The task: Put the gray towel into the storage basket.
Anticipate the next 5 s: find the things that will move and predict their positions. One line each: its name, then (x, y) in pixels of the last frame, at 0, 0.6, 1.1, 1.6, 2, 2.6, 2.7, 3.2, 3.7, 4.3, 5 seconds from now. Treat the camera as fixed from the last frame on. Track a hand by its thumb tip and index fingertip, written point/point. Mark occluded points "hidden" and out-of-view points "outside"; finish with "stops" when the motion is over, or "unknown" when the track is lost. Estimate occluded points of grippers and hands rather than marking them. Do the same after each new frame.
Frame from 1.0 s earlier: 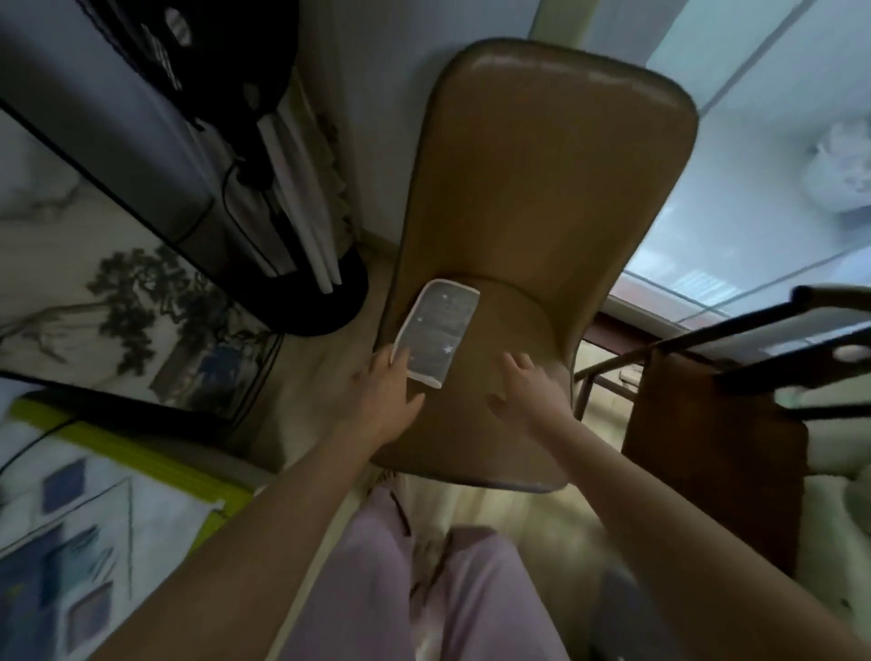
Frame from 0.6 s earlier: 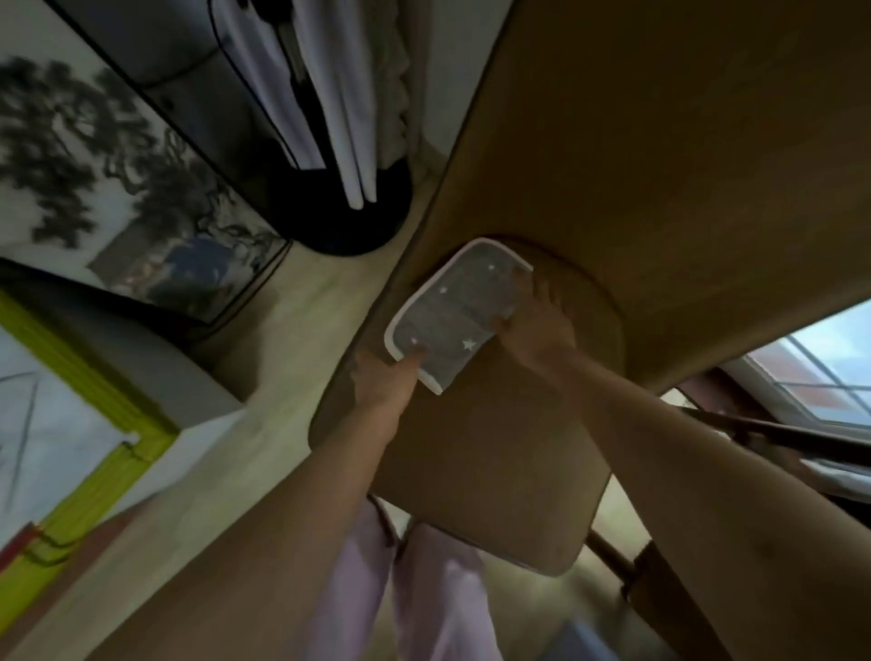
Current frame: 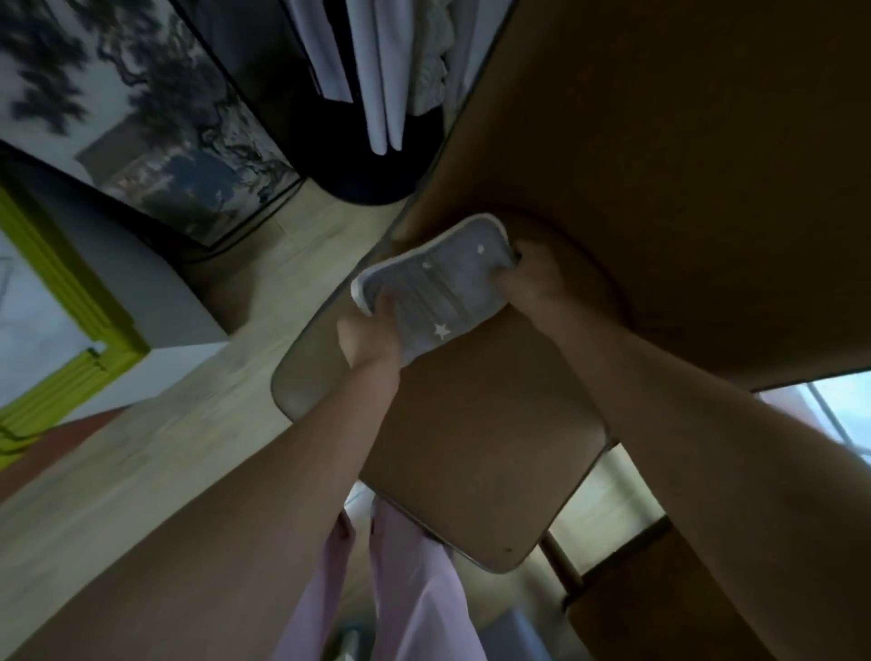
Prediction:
gray towel with white stars: (435, 289) outside hidden hidden hidden hidden hidden hidden hidden hidden hidden

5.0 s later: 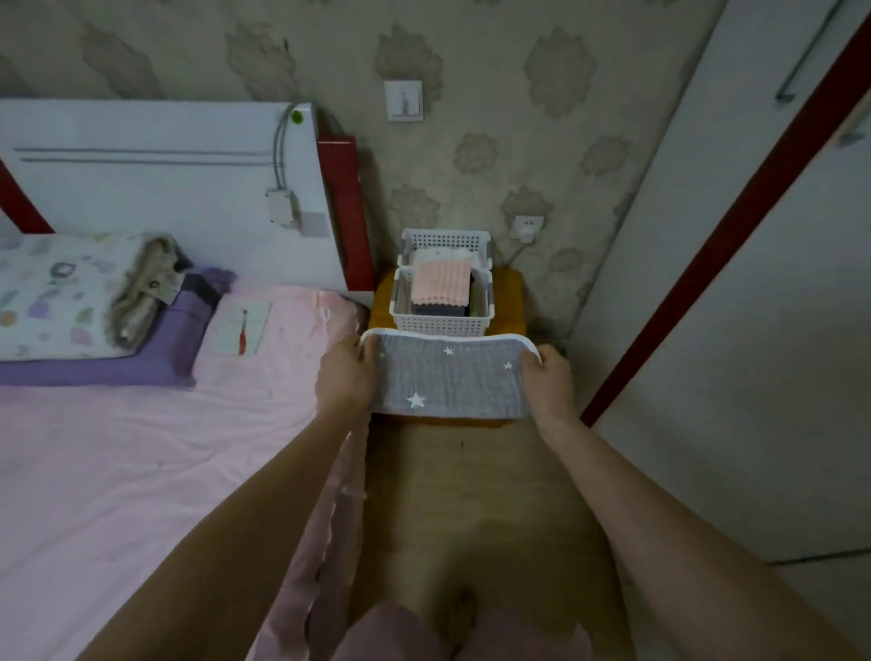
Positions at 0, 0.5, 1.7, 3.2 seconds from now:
gray towel with white stars: (448, 376) (437, 236) (444, 245) (445, 253)
left hand: (373, 334)/(378, 352) (388, 213)/(389, 228) (435, 237)/(431, 235) (402, 256)/(401, 266)
right hand: (526, 350)/(518, 359) (487, 223)/(486, 233) (452, 242)/(454, 234) (487, 259)/(488, 267)

